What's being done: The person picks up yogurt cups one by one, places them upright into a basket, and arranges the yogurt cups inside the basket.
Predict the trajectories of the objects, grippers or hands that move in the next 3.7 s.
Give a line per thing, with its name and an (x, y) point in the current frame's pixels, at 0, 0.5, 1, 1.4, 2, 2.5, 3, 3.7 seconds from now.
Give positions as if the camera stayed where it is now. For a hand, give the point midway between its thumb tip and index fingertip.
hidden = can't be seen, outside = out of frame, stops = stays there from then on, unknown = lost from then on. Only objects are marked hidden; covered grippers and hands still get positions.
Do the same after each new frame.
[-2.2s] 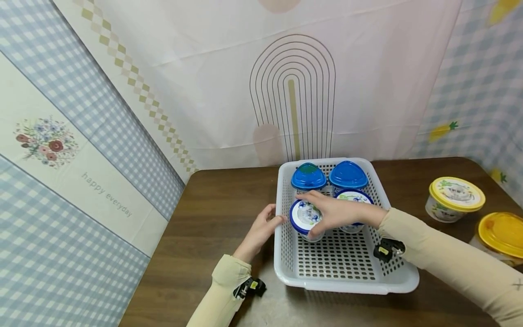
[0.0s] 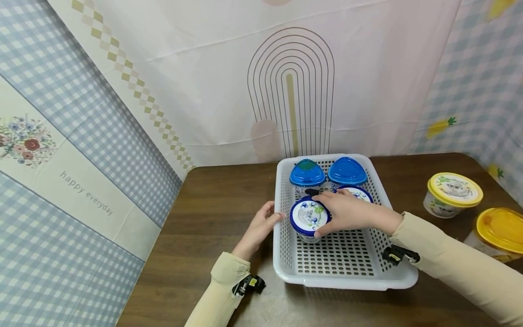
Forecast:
round yogurt cup with blue-rimmed white lid: (310, 219) (310, 219) (310, 213) (308, 208) stops
right hand: (315, 216) (314, 215) (314, 210) (314, 205) (314, 202) (315, 202) (319, 198) (342, 186)

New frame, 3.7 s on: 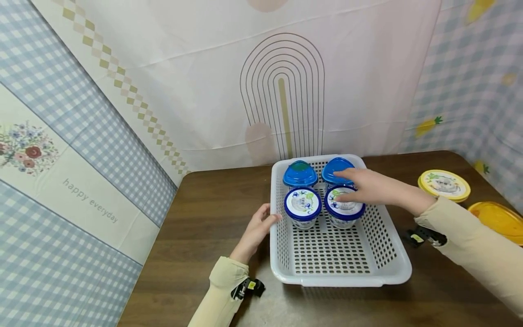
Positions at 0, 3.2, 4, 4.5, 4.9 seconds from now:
yogurt cup with triangular yellow lid: (494, 221) hidden (480, 223) (473, 202) (455, 187)

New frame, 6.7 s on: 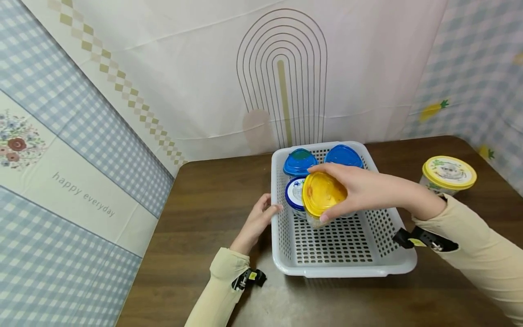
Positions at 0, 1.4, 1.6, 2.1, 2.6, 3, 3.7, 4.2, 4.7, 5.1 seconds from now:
yogurt cup with triangular yellow lid: (324, 197) (308, 234) stops
right hand: (315, 193) (300, 228) (299, 229) (298, 229) (299, 232) (298, 232) (301, 229) (311, 210) (332, 187) (368, 168)

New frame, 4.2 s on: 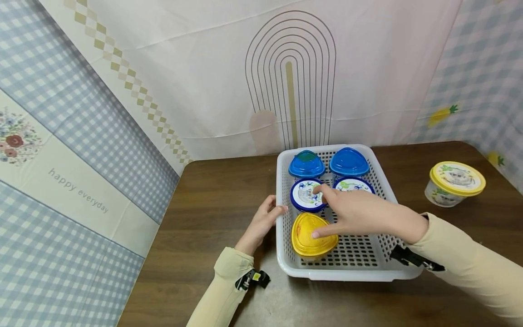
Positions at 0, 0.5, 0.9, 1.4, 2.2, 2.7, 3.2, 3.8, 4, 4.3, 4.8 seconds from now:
right hand: (316, 212) (337, 189) (374, 170) (437, 148) (477, 161) (472, 168) (464, 175) unknown

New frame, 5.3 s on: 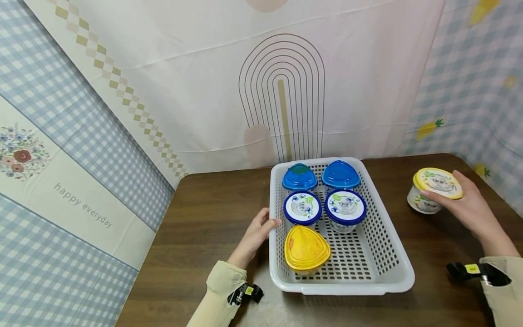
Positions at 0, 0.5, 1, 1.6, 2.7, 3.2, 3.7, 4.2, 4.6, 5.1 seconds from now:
round yogurt cup with yellow-rimmed white lid: (435, 189) (437, 185) (428, 183) (409, 183) (373, 209) (367, 220) (362, 231) (358, 237) (355, 241) (352, 243)
right hand: (445, 180) (445, 176) (435, 173) (416, 174) (376, 200) (367, 211) (360, 223) (355, 230) (351, 236) (348, 239)

